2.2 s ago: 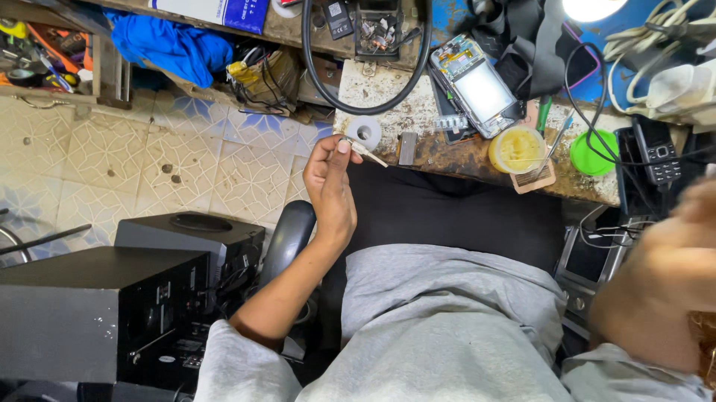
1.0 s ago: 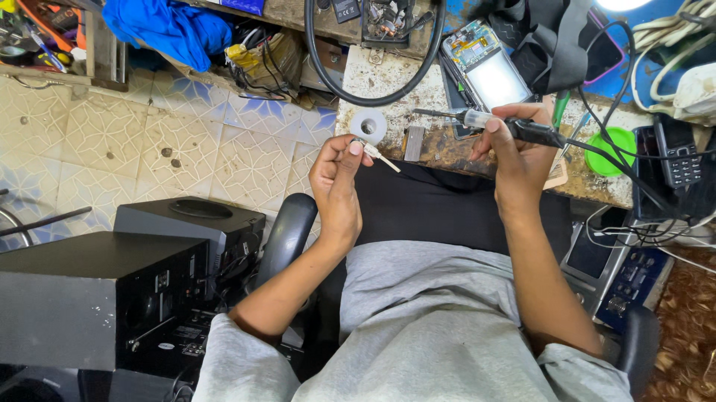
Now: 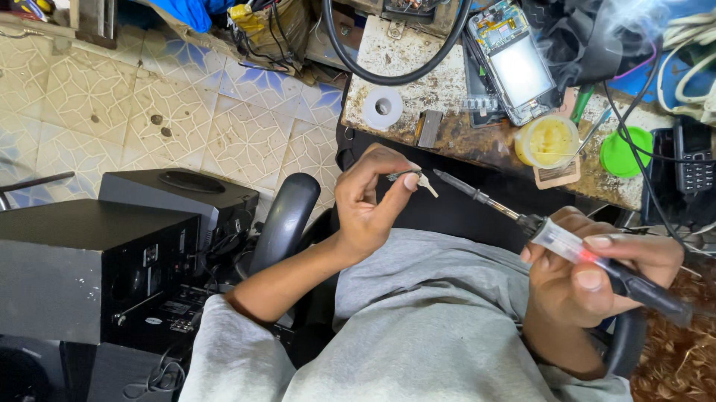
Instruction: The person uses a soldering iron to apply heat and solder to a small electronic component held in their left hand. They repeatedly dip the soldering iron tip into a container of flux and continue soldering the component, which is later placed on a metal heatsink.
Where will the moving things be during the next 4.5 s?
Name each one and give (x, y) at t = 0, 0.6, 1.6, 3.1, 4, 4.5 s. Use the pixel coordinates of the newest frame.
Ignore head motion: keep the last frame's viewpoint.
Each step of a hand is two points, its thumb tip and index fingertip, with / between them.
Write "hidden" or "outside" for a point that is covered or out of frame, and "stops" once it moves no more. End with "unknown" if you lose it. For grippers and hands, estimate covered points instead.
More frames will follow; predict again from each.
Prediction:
soldering iron with clear and black handle: (557, 239) (496, 194) (494, 187) (501, 182) (492, 186) (486, 187)
small circuit board with white plug stub: (420, 179) (439, 206) (444, 209) (448, 211) (443, 214) (438, 217)
left hand: (412, 174)/(410, 174) (434, 204)/(436, 201) (442, 212)/(443, 203) (445, 213)/(447, 200) (441, 217)/(441, 208) (436, 217)/(437, 212)
right hand: (584, 270)/(604, 246) (443, 223)/(470, 206) (448, 216)/(477, 197) (455, 213)/(487, 195) (450, 216)/(478, 197) (442, 221)/(470, 201)

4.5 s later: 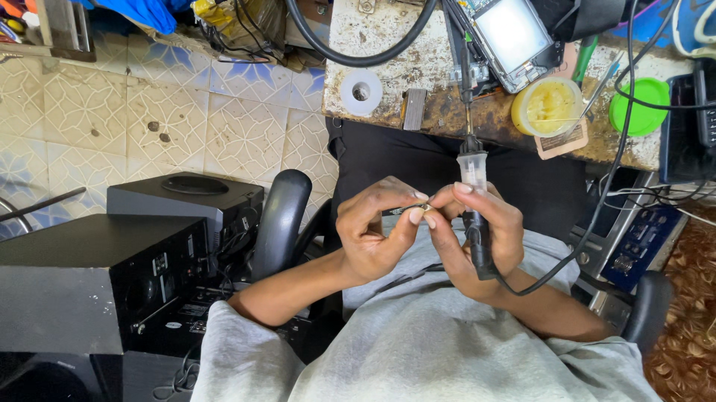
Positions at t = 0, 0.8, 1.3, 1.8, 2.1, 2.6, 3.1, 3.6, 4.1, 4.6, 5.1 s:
soldering iron with clear and black handle: (473, 170) (630, 256) (576, 214) (575, 217) (582, 232) (580, 237) (575, 240) (579, 250) (573, 250) (582, 254) (580, 245)
left hand: (421, 208)/(422, 202) (410, 203)/(413, 195) (414, 205)/(417, 196) (416, 204)/(420, 191) (417, 203)/(421, 190) (419, 203)/(421, 190) (417, 203)/(422, 190) stops
right hand: (431, 210)/(456, 187) (676, 302)/(621, 250) (543, 199)/(631, 236) (545, 204)/(623, 239) (646, 259)/(587, 235) (641, 270)/(589, 234) (625, 272)/(599, 230) (637, 287)/(581, 257) (622, 282)/(590, 248) (636, 291)/(589, 258) (637, 279)/(591, 243)

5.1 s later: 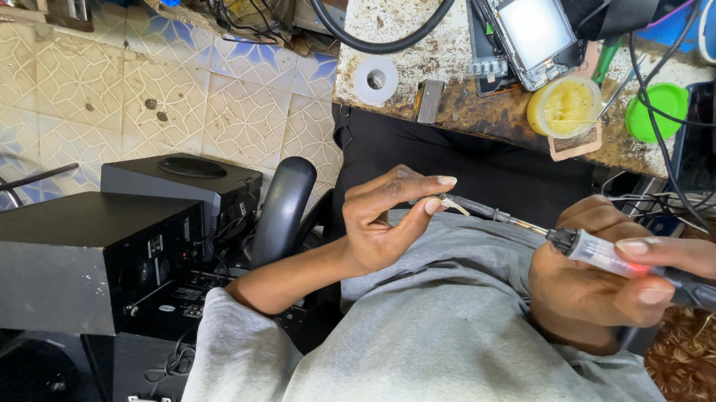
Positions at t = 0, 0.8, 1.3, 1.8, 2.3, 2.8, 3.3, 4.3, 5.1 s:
soldering iron with clear and black handle: (595, 251) (605, 257) (608, 304) (584, 299) (577, 286) outside outside (519, 69) (513, 68)
small circuit board with white plug stub: (444, 201) (444, 199) (444, 199) (444, 199) (442, 197) (447, 195) (453, 198) (461, 212) (461, 213)
left hand: (437, 200)/(442, 183) (434, 197)/(440, 182) (433, 197)/(446, 183) (435, 196)/(448, 182) (435, 195)/(449, 179) (438, 190)/(453, 178) (447, 194)/(460, 179) (459, 208)/(471, 192) (459, 208)/(471, 191)
right hand: (656, 290)/(606, 251) (664, 297)/(607, 262) (619, 342)/(628, 325) (568, 325)/(571, 312) (566, 313)/(564, 300) outside/(690, 260) outside (528, 66)/(527, 57) (517, 64)/(517, 53)

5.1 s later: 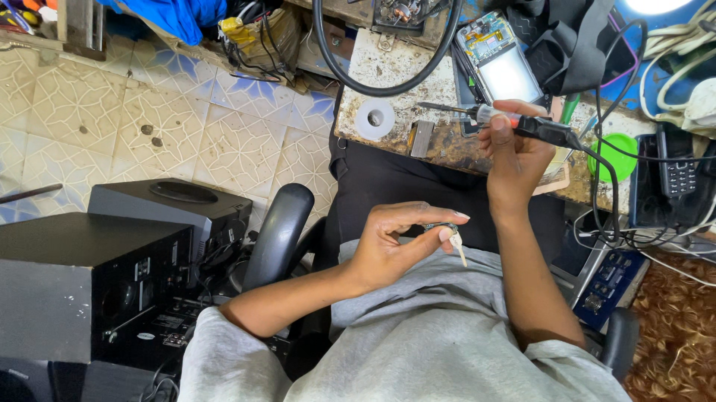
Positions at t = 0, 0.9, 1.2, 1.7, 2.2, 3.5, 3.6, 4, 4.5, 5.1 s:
soldering iron with clear and black handle: (493, 116) (625, 164) (639, 230) (596, 269) (583, 262) (637, 317) (627, 327) (571, 312) (551, 301) (548, 299)
small circuit board with white plug stub: (453, 236) (454, 235) (449, 227) (449, 230) (447, 228) (439, 225) (439, 224) (445, 225) stops
left hand: (452, 231)/(461, 216) (451, 232)/(464, 220) (443, 226)/(454, 213) (440, 227)/(453, 213) (440, 225)/(451, 213) (433, 223)/(446, 209) (434, 222)/(447, 206) (439, 224)/(453, 207) stops
right hand: (497, 113)/(496, 104) (662, 162)/(629, 159) (678, 239)/(658, 235) (627, 290)/(615, 271) (613, 277)/(610, 264) (618, 343)/(629, 331) (592, 334)/(612, 341) (580, 336)/(590, 325) (543, 314)/(558, 318) (539, 308)/(550, 312)

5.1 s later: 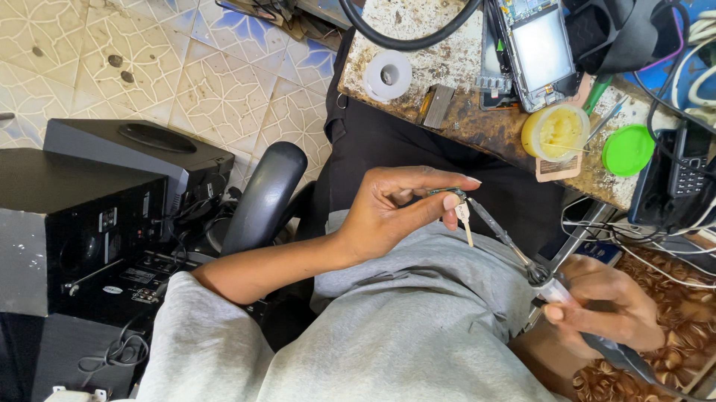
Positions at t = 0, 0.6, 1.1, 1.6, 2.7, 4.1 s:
soldering iron with clear and black handle: (554, 293) (553, 289) (551, 290) (550, 291) (595, 296) (593, 295)
right hand: (542, 301)/(555, 307) (541, 296)/(551, 302) (539, 295)/(550, 305) (539, 303)/(553, 308) (635, 316)/(630, 308) (632, 312)/(629, 311)

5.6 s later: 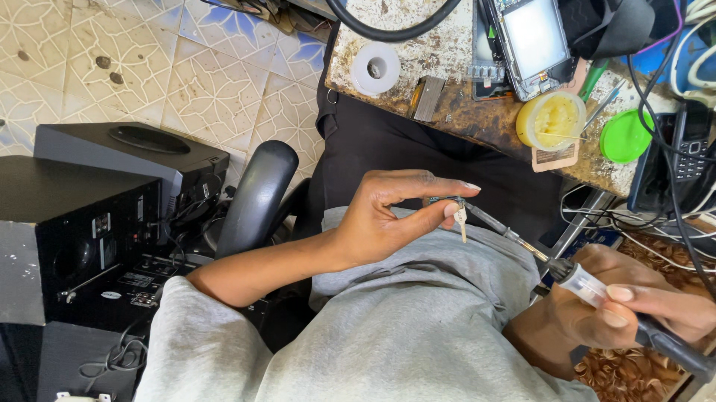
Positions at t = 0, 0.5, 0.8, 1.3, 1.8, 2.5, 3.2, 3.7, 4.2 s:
soldering iron with clear and black handle: (585, 285) (608, 303) (607, 294) (568, 297) (546, 291) stops
small circuit board with white plug stub: (459, 210) (458, 206) (454, 197) (448, 196) (443, 201) stops
left hand: (455, 209)/(473, 191) (453, 204)/(471, 186) (446, 190)/(472, 171) (436, 187)/(448, 175) (433, 183)/(443, 179) stops
right hand: (623, 299)/(629, 296) (652, 324)/(637, 306) (631, 314)/(633, 310) (549, 312)/(577, 315) (527, 305)/(548, 309) (529, 302)/(550, 311) (527, 305)/(545, 308) (526, 307)/(541, 309) (522, 308)/(540, 310)

